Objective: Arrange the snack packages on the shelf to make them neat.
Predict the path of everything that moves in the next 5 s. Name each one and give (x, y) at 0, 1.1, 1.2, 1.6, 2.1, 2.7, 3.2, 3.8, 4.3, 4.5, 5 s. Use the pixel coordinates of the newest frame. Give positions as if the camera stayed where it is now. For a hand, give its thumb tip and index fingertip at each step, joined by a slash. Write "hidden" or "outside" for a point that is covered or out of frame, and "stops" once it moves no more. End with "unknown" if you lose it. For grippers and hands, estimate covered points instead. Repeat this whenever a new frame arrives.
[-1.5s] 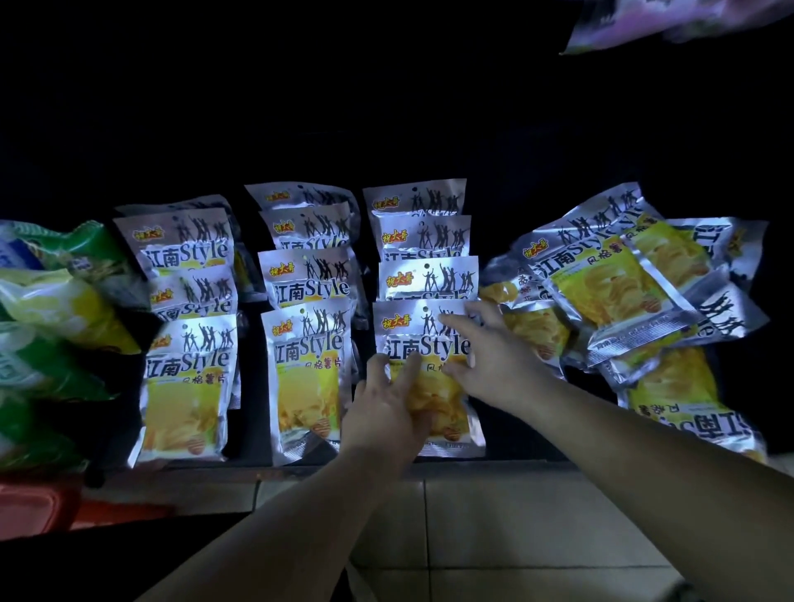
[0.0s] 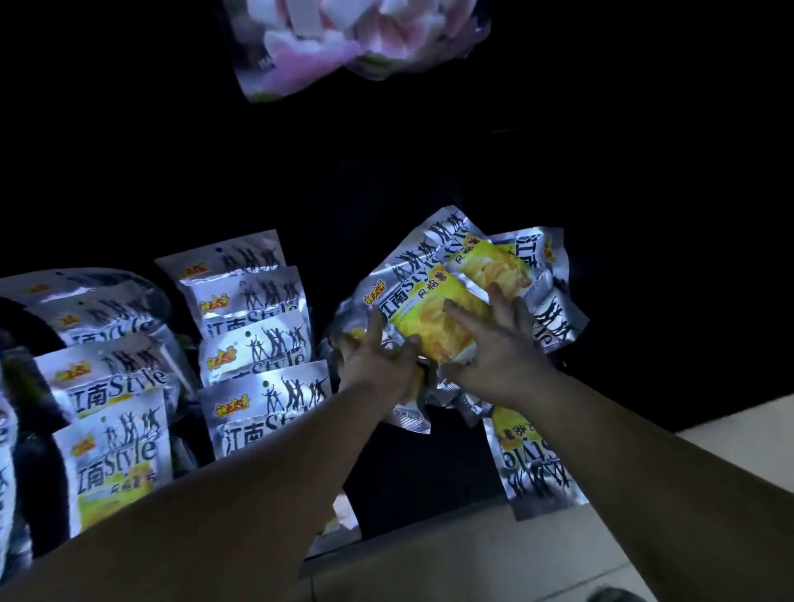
silver and yellow chip packet: (351, 333) (394, 340) (398, 340) (402, 340) (377, 303) (400, 295) (417, 306) (389, 292) (348, 293) (337, 314) (343, 316)
silver and yellow chip packet: (431, 317) (473, 326) (475, 327) (494, 309) (497, 299) (471, 303) (471, 303) (471, 303) (471, 303) (423, 305) (442, 318)
left hand: (421, 333)/(379, 300) (421, 347)/(425, 327) (419, 355)/(414, 327) (406, 357)/(407, 324) (381, 310)/(373, 283) (378, 341)/(367, 341) (351, 361)/(369, 380) (383, 395)/(386, 361) (384, 390)/(388, 320) (395, 384)/(381, 318) (410, 378)/(399, 343)
right hand: (443, 371)/(449, 295) (470, 364)/(481, 311) (473, 359)/(483, 310) (491, 379)/(460, 312) (443, 341)/(455, 291) (410, 305)/(444, 239) (415, 320)/(439, 256) (388, 305)/(405, 251) (376, 305)/(370, 264) (414, 300)/(394, 267) (444, 330)/(459, 279)

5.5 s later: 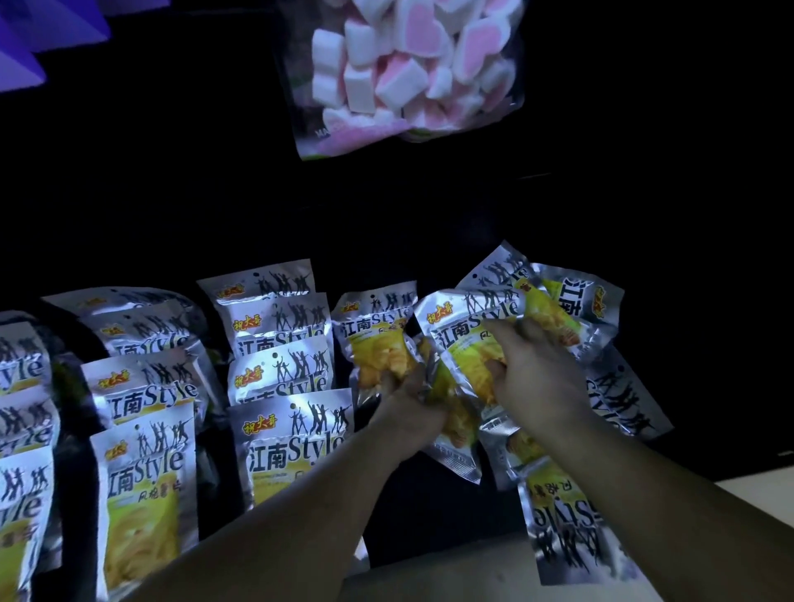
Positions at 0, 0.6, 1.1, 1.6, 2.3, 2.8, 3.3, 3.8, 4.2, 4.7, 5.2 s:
silver and yellow chip packet: (378, 344) (406, 340) (401, 342) (418, 338) (388, 306) (383, 319) (360, 331) stops
silver and yellow chip packet: (478, 357) (480, 368) (484, 359) (487, 357) (487, 335) (452, 335) (421, 352) (394, 344) (415, 358) (419, 363) (419, 363)
silver and yellow chip packet: (542, 308) (542, 308) (542, 308) (542, 308) (542, 308) (542, 308) (542, 308) (542, 308) (494, 341) (508, 348) (508, 348)
silver and yellow chip packet: (618, 400) (618, 400) (618, 400) (618, 400) (618, 400) (618, 400) (618, 400) (618, 400) (618, 400) (598, 483) (647, 469)
silver and yellow chip packet: (564, 509) (564, 509) (564, 509) (564, 509) (564, 509) (564, 509) (564, 509) (564, 509) (564, 509) (564, 509) (588, 509)
left hand: (453, 401)/(427, 359) (452, 400)/(463, 380) (434, 385)/(424, 349) (426, 384)/(433, 362) (408, 354)/(396, 320) (397, 349)/(404, 341) (410, 346)/(387, 333) (390, 361)/(376, 332) (415, 405)/(414, 352) (557, 528)/(530, 445) (546, 471)/(536, 464)
right hand: (490, 361)/(484, 316) (467, 399)/(494, 327) (474, 390)/(493, 326) (474, 371)/(493, 325) (477, 352)/(490, 315) (436, 352)/(453, 317) (469, 377)/(471, 349) (410, 386)/(412, 355) (496, 359)/(496, 344) (600, 482)/(620, 504) (622, 531)/(637, 529)

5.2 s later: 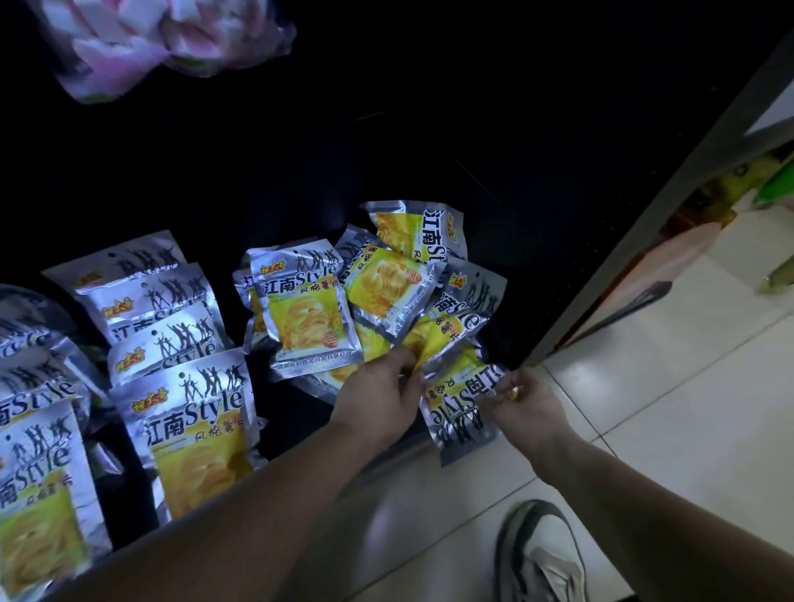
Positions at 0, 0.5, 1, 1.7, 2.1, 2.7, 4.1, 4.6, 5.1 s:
silver and yellow chip packet: (447, 323) (456, 343) (405, 350) (382, 471) (372, 449) (350, 439) (370, 430) (330, 426) (323, 378)
silver and yellow chip packet: (462, 395) (496, 392) (415, 441) (370, 472) (364, 441) (349, 428) (370, 423) (341, 423) (334, 392)
silver and yellow chip packet: (354, 360) (354, 360) (354, 360) (354, 360) (354, 360) (354, 360) (354, 360) (361, 352) (368, 345)
left hand: (419, 371)/(412, 369) (435, 413)/(424, 427) (377, 446)/(361, 440) (317, 401)/(312, 317) (309, 389)/(307, 322) (310, 341)/(278, 340) (292, 332)/(270, 276) (279, 380)/(289, 391) (252, 355)/(268, 328)
right hand: (486, 402)/(496, 397) (532, 352)/(540, 330) (457, 374)/(481, 337) (367, 389)/(393, 292) (367, 346)/(367, 273) (363, 317)/(371, 275) (393, 322)/(336, 322) (372, 337)/(352, 341) (380, 335)/(343, 284)

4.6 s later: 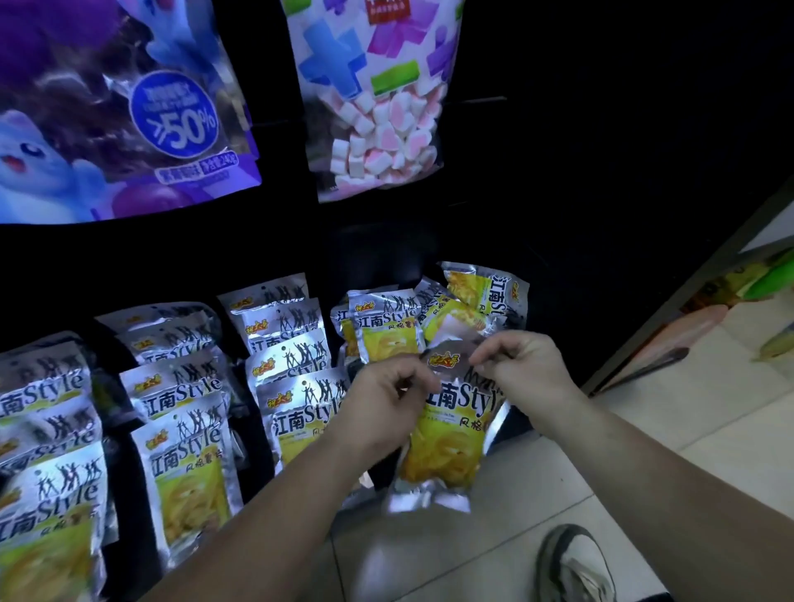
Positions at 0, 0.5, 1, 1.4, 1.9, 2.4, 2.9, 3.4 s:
silver and yellow chip packet: (449, 319) (449, 319) (458, 315) (461, 320) (461, 328) (468, 334) (478, 339) (473, 346)
silver and yellow chip packet: (465, 416) (427, 396) (420, 366) (414, 368) (411, 367) (385, 339) (373, 346) (375, 338)
silver and yellow chip packet: (447, 425) (418, 403) (414, 374) (408, 376) (406, 370) (427, 406) (420, 388) (419, 392)
silver and yellow chip packet: (447, 397) (449, 371) (450, 356) (452, 365) (459, 386) (483, 407) (493, 403) (500, 408)
left hand: (418, 387)/(436, 392) (374, 371)/(385, 353) (418, 384)/(385, 324) (403, 386)/(370, 326) (397, 380)/(368, 320) (424, 408)/(387, 353) (408, 395)/(381, 347) (415, 398)/(392, 374)
right hand: (478, 364)/(472, 364) (460, 366)/(432, 325) (448, 389)/(435, 347) (462, 376)/(450, 355) (472, 406)/(452, 371) (466, 429)/(443, 360) (521, 415)/(474, 365) (424, 439)/(410, 388)

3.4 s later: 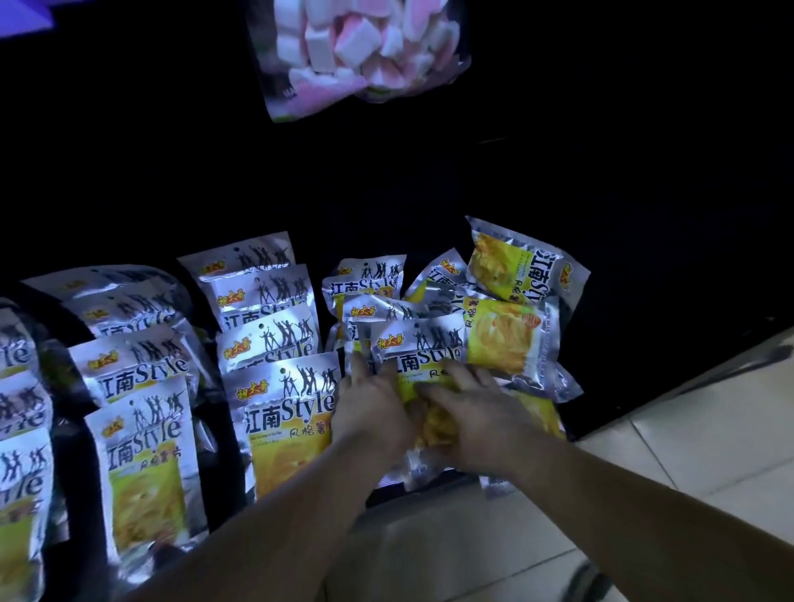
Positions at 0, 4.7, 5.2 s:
silver and yellow chip packet: (365, 281) (372, 249) (360, 246)
silver and yellow chip packet: (372, 318) (365, 280) (365, 280)
silver and yellow chip packet: (424, 391) (407, 354) (401, 348)
left hand: (419, 398)/(392, 364) (346, 237)/(354, 219) (330, 237)/(333, 208)
right hand: (426, 455)/(413, 384) (396, 421)/(378, 347) unknown

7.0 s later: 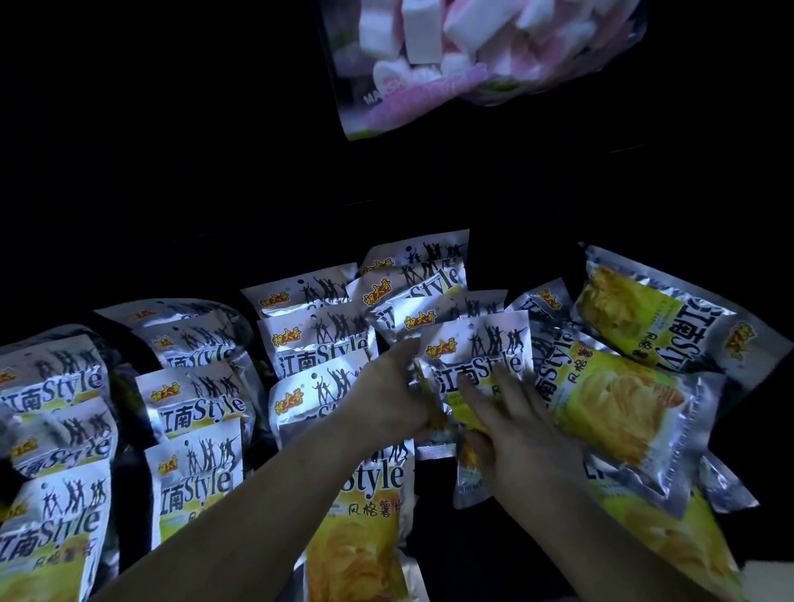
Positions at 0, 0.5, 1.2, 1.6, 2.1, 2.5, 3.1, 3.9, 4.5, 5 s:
silver and yellow chip packet: (407, 285) (407, 285) (407, 285) (407, 285) (423, 296) (439, 299) (431, 301) (429, 308) stops
silver and yellow chip packet: (620, 407) (620, 407) (620, 407) (620, 407) (620, 407) (620, 407) (620, 407) (625, 404) (656, 411) (686, 394)
silver and yellow chip packet: (447, 313) (459, 346) (459, 346) (459, 346) (459, 346) (454, 349) (459, 354) (469, 359) stops
silver and yellow chip packet: (478, 397) (471, 418) (485, 441) (489, 443) (498, 475) (503, 466) stops
left hand: (423, 392)/(432, 352) (427, 382)/(422, 356) (441, 421)/(448, 382) (452, 415)/(464, 359) (415, 348)/(418, 319) (406, 304)/(410, 270) (393, 317)/(401, 300) (605, 454)/(605, 407) (685, 485)/(681, 401) (660, 450)/(674, 387)
right hand: (471, 436)/(461, 376) (475, 448)/(454, 393) (481, 476)/(462, 407) (476, 472)/(469, 395) (468, 426)/(476, 375) (451, 388)/(460, 333) (485, 383)/(488, 342) (683, 424)/(675, 405) (682, 529)/(702, 496) (744, 445)/(733, 383)

